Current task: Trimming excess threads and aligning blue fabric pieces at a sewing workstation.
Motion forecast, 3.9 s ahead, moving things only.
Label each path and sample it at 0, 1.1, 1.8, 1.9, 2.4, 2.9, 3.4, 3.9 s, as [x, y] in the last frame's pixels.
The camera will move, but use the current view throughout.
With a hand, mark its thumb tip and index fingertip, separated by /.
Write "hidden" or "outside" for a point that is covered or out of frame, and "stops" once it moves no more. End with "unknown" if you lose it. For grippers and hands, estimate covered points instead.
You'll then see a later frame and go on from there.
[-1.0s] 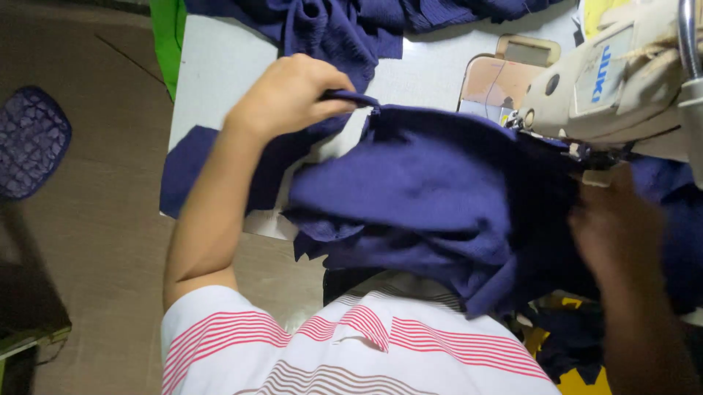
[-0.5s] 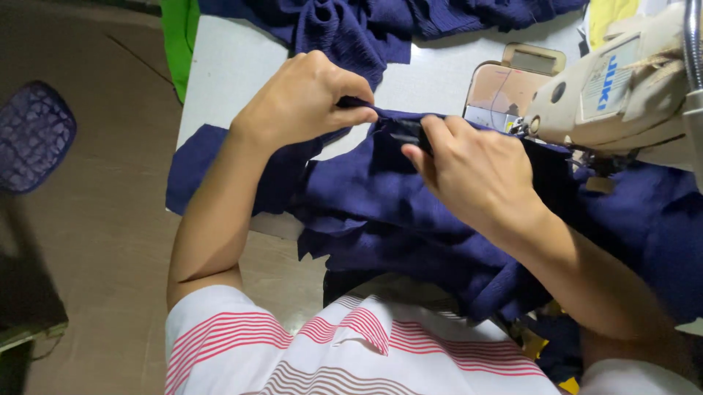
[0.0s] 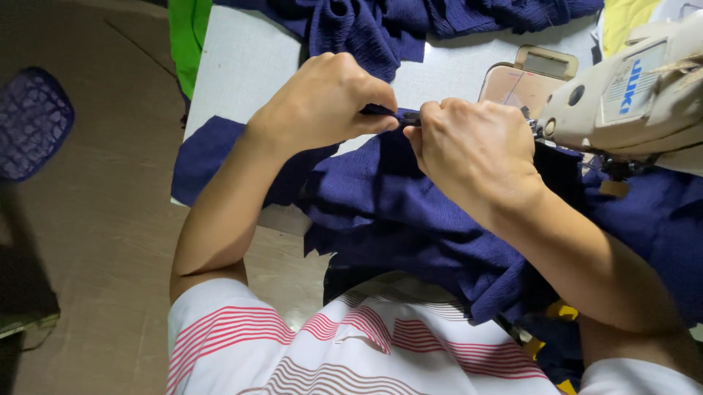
blue fabric piece: [423, 219] [448, 217] [449, 217] [446, 217] [447, 221] [447, 220] [447, 226] [456, 257]
black thread snips: [411, 118] [482, 161] [463, 179] [461, 183] [457, 191] [460, 190] [462, 139] [489, 196]
left hand: [391, 121]/[385, 113] [412, 163]/[414, 153] [410, 148]/[411, 138] [407, 140]/[402, 134] [435, 208]/[442, 195] [409, 133]/[403, 131] [437, 157]/[438, 141] [405, 199]/[424, 179]
right hand: [408, 127]/[443, 137] [490, 163]/[489, 152] [476, 183]/[468, 158] [477, 186]/[469, 165] [473, 198]/[462, 168] [475, 196]/[468, 172] [469, 161]/[464, 146] [511, 223]/[507, 199]

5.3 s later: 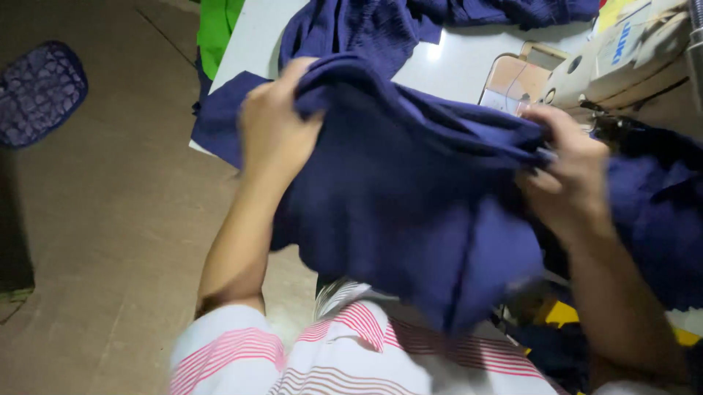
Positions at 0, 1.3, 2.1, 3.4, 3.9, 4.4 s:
blue fabric piece: [406, 197] [390, 127] [449, 158] [444, 103] [678, 301] [674, 257]
black thread snips: [543, 158] hidden [497, 277] [542, 113] hidden hidden
left hand: [320, 115]/[320, 73] [285, 81]/[279, 65] [421, 72]/[407, 87] [372, 95]/[365, 64] [599, 340]/[601, 348] [594, 259]/[585, 246]
right hand: [526, 158]/[531, 114] [447, 198]/[439, 178] [515, 281]/[495, 269] [558, 132]/[544, 96] unknown

